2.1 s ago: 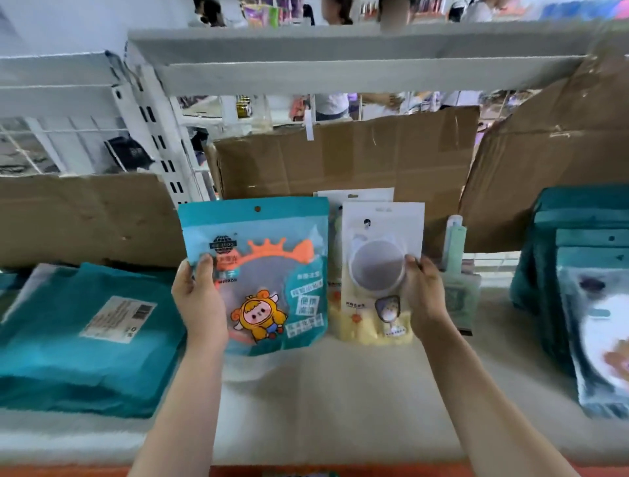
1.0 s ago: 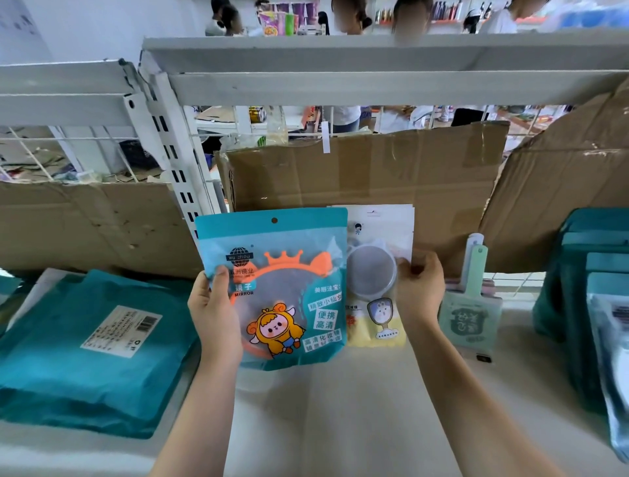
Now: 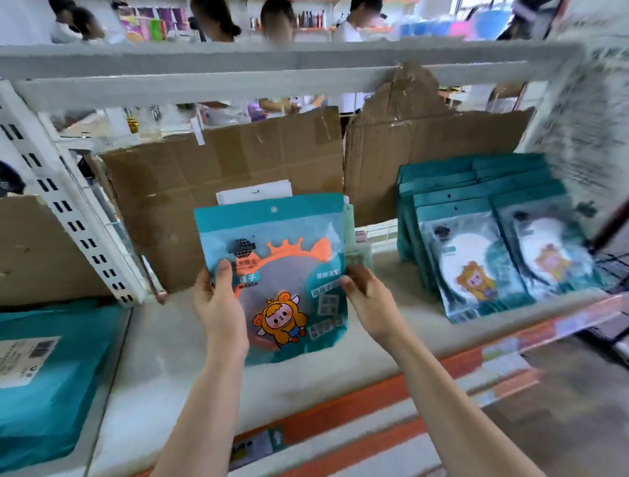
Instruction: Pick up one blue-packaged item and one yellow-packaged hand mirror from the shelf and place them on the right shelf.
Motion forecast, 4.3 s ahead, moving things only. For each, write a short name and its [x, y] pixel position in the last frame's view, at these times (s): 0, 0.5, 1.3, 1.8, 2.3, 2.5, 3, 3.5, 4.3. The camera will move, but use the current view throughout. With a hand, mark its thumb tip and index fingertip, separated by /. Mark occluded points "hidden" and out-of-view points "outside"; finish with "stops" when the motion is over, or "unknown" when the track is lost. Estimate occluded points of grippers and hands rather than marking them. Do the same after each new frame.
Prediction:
teal packet with orange mirror: [278, 277] [522, 275] [574, 233] [561, 242] [553, 236] [551, 234] [557, 234] [567, 235] hidden
left hand: [223, 259]/[225, 253] [485, 267]/[469, 251] [538, 227]/[534, 227] [519, 228]/[505, 230] [507, 228]/[510, 235] [506, 225]/[507, 230] [516, 239]/[498, 234] [494, 270]/[469, 247] outside
right hand: [339, 275]/[336, 273] [569, 292]/[563, 294] [617, 244]/[608, 241] [595, 246]/[589, 242] [551, 286]/[562, 244] [548, 282]/[561, 240] [556, 281]/[572, 238] [525, 268]/[516, 248] [321, 419]/[303, 397]

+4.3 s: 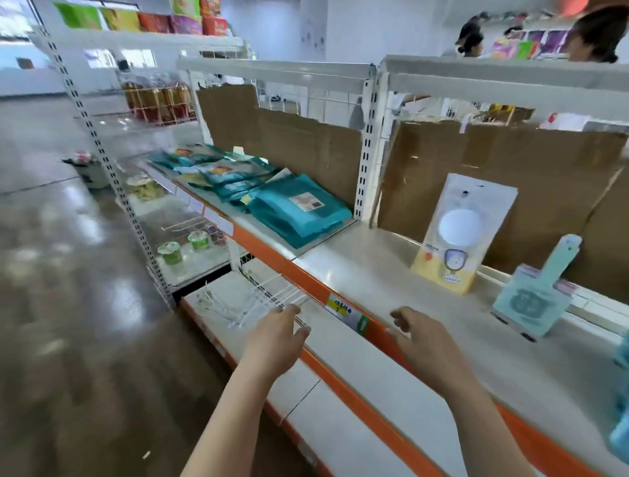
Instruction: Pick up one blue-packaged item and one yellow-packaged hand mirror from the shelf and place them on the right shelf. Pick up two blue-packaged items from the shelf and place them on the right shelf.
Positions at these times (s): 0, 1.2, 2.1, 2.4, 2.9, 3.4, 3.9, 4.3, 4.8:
teal packet with yellow mirror: [187, 154] [187, 154] [187, 154] [187, 154] [187, 154] [187, 152] [184, 140] [206, 141] [186, 141]
teal packet with gray mirror: hidden hidden hidden hidden [193, 185] [193, 185] [187, 162] [190, 154] [183, 145]
left hand: [309, 319]/[300, 300] [154, 213]/[149, 202] [153, 156]/[153, 150] [165, 147]/[166, 145] [185, 144]/[184, 145] [183, 148]/[183, 150] [174, 135]/[179, 136] [174, 129]/[177, 128] [162, 127]/[166, 126]
right hand: [388, 324]/[390, 311] [198, 198]/[203, 189] [180, 155]/[184, 152] [189, 155]/[188, 153] [193, 153]/[203, 152] [191, 154]/[201, 154] [193, 148]/[196, 148] [213, 142]/[215, 140] [198, 138]/[194, 137]

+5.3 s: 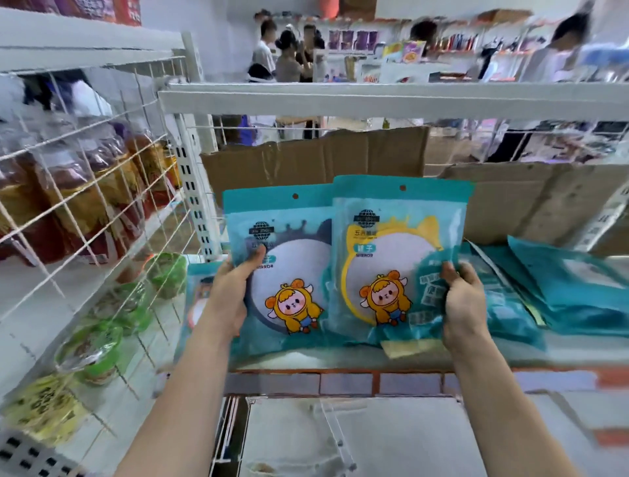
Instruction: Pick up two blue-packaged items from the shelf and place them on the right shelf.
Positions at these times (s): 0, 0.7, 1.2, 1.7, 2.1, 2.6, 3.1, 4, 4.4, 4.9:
teal packet with yellow mirror: [395, 260] outside outside outside outside outside outside outside outside outside
teal packet with gray mirror: [285, 269] [549, 336] outside outside outside outside outside outside outside outside
left hand: [266, 249]/[266, 243] [559, 302]/[555, 306] outside outside outside outside outside outside outside outside
right hand: [443, 262]/[440, 266] outside outside outside outside outside outside outside outside outside

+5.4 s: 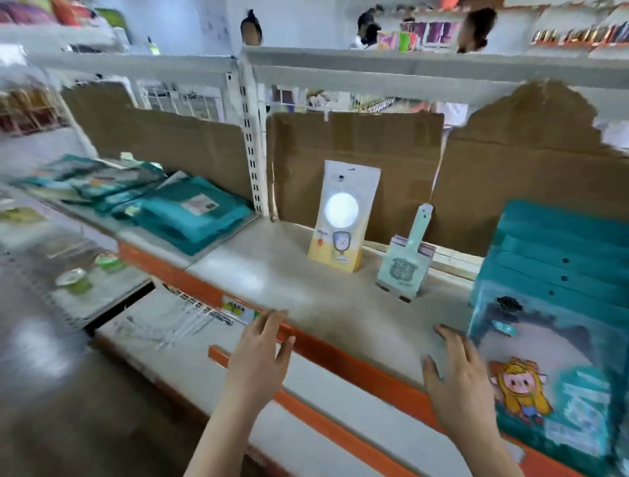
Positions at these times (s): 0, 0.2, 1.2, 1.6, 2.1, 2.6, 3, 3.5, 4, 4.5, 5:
teal packet with yellow mirror: [194, 206] [194, 206] [194, 206] [194, 206] [192, 209] [200, 189] [202, 186] [211, 190] [209, 186] [214, 202] [175, 223]
teal packet with orange mirror: hidden hidden hidden hidden hidden [179, 201] [179, 201] [180, 200] [152, 154] [154, 183] [133, 195]
left hand: [292, 329]/[285, 300] [233, 312]/[229, 285] [117, 243]/[103, 224] [125, 209]/[121, 192] [130, 188]/[138, 175] [144, 182]/[155, 178] [174, 221]/[192, 193] [175, 211]/[193, 192] [139, 149]/[131, 139] [137, 175]/[133, 167] [117, 182]/[115, 174]
right hand: [425, 359]/[433, 330] [358, 328]/[368, 303] [190, 221]/[196, 207] [169, 216]/[185, 202] [167, 232]/[189, 201] [187, 205]/[198, 193] [188, 196]/[200, 194] [196, 202]/[206, 199] [199, 188]/[197, 187] [210, 194]/[212, 198] [163, 209]/[175, 225]

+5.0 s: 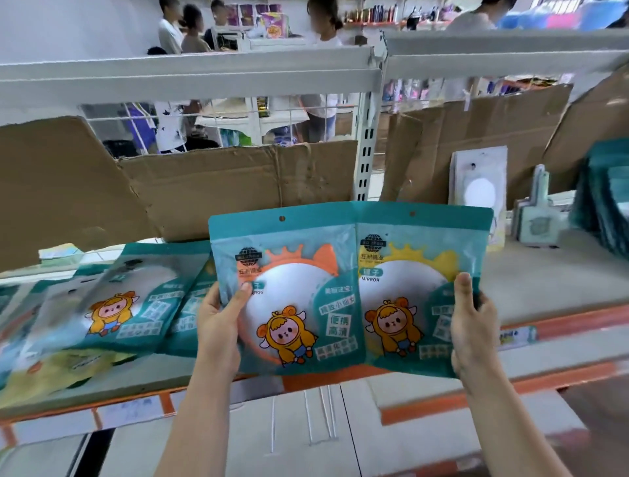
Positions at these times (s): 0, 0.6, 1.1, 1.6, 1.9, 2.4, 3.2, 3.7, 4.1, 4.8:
teal packet with yellow mirror: [418, 288] [604, 350] outside outside outside outside outside outside outside outside
teal packet with orange mirror: [290, 289] [429, 302] [618, 320] outside outside outside outside [608, 255] [606, 254] [602, 251]
left hand: [249, 284]/[248, 272] [398, 279]/[403, 276] [605, 281]/[614, 277] outside outside outside outside outside outside outside
right hand: [462, 272]/[444, 288] outside outside outside outside outside outside outside outside outside

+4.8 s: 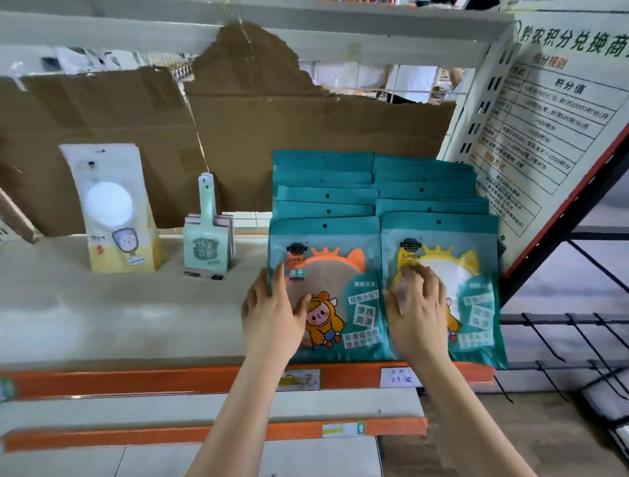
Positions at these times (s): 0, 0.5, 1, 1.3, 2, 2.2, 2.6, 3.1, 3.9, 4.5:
left hand: [309, 293]/[276, 257] [207, 362]/[186, 341] [10, 435]/outside outside outside outside outside outside outside outside
right hand: [386, 288]/[403, 273] [282, 323]/[278, 302] [110, 373]/[105, 349] outside outside outside outside outside outside outside

